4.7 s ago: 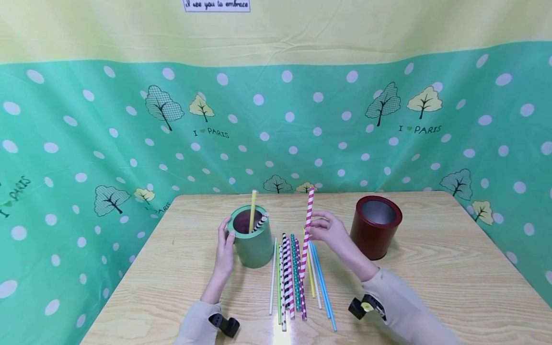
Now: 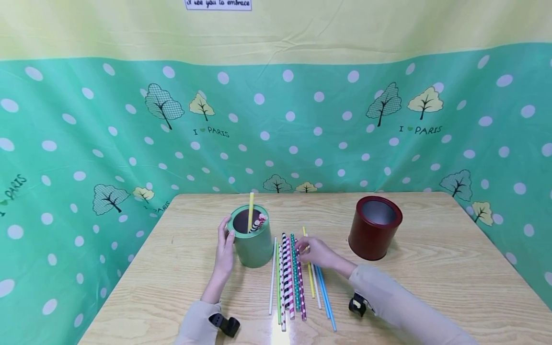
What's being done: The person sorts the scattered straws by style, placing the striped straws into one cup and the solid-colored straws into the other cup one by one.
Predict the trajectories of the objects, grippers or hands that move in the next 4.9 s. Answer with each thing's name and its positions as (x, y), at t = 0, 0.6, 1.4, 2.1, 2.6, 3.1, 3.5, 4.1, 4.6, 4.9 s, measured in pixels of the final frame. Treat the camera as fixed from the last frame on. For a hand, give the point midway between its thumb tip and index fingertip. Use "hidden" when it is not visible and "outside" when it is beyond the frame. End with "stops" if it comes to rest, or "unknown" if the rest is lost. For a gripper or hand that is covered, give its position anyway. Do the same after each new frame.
purple polka-dot straw: (301, 278) (301, 278) (300, 278) (300, 279) (300, 280) (302, 279) (301, 267) (297, 247) (294, 231) (293, 223)
right hand: (293, 256) (293, 259) (290, 263) (290, 265) (289, 267) (290, 265) (292, 249) (292, 230) (293, 216) (291, 209)

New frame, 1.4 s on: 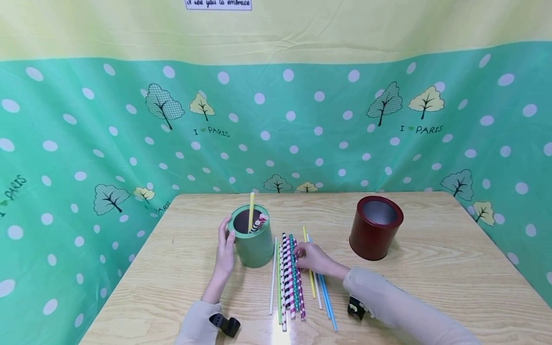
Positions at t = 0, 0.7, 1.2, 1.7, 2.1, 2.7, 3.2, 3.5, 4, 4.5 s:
purple polka-dot straw: (300, 278) (301, 280) (301, 280) (302, 279) (301, 267) (298, 247) (295, 231) (293, 223) (287, 213) (281, 203)
right hand: (291, 263) (291, 265) (289, 267) (290, 265) (292, 249) (293, 230) (293, 216) (292, 209) (290, 195) (284, 188)

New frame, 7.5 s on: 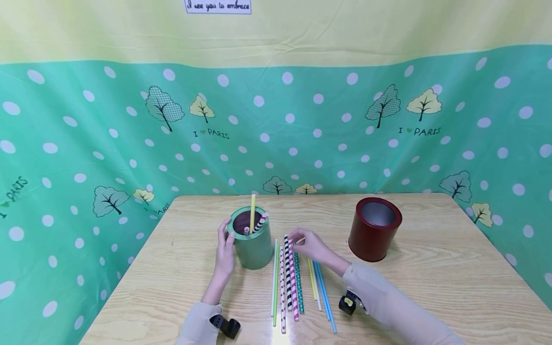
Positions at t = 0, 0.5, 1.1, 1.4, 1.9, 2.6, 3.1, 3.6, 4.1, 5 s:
teal polka-dot straw: (298, 275) (298, 275) (298, 275) (298, 275) (298, 275) (299, 275) (299, 275) (300, 276) (300, 271) (299, 258)
right hand: (287, 245) (289, 252) (291, 258) (291, 260) (290, 263) (291, 266) (290, 269) (292, 267) (293, 261) (294, 246)

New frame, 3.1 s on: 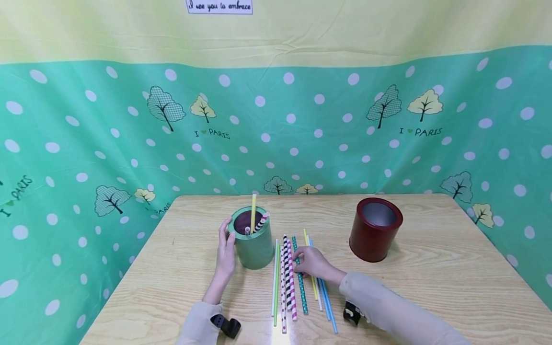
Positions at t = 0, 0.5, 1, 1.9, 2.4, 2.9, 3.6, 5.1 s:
teal polka-dot straw: (299, 275) (301, 276) (301, 271) (300, 257) (297, 244) (291, 233) (285, 212) (264, 196)
right hand: (290, 269) (292, 267) (293, 261) (295, 246) (294, 235) (289, 223) (283, 208) (261, 197)

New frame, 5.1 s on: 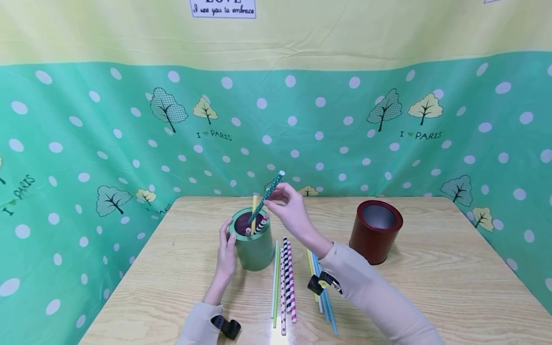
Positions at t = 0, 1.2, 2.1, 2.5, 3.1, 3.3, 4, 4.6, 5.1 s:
teal polka-dot straw: (266, 197) (248, 225) stops
right hand: (263, 198) (278, 225) (283, 245) (285, 252) (286, 261) (286, 263) (286, 267) stops

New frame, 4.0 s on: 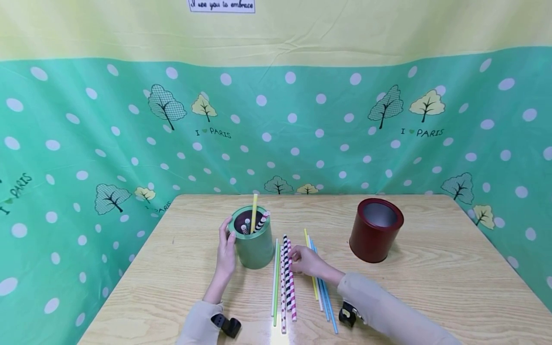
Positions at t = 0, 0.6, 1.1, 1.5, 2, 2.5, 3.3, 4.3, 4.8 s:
pink and white striped straw: (292, 280) (291, 280) (297, 279) (297, 279) (297, 280) (300, 272) (298, 254) (295, 232) (293, 218)
right hand: (286, 266) (286, 267) (287, 269) (287, 269) (287, 270) (290, 258) (292, 240) (295, 224) (292, 210)

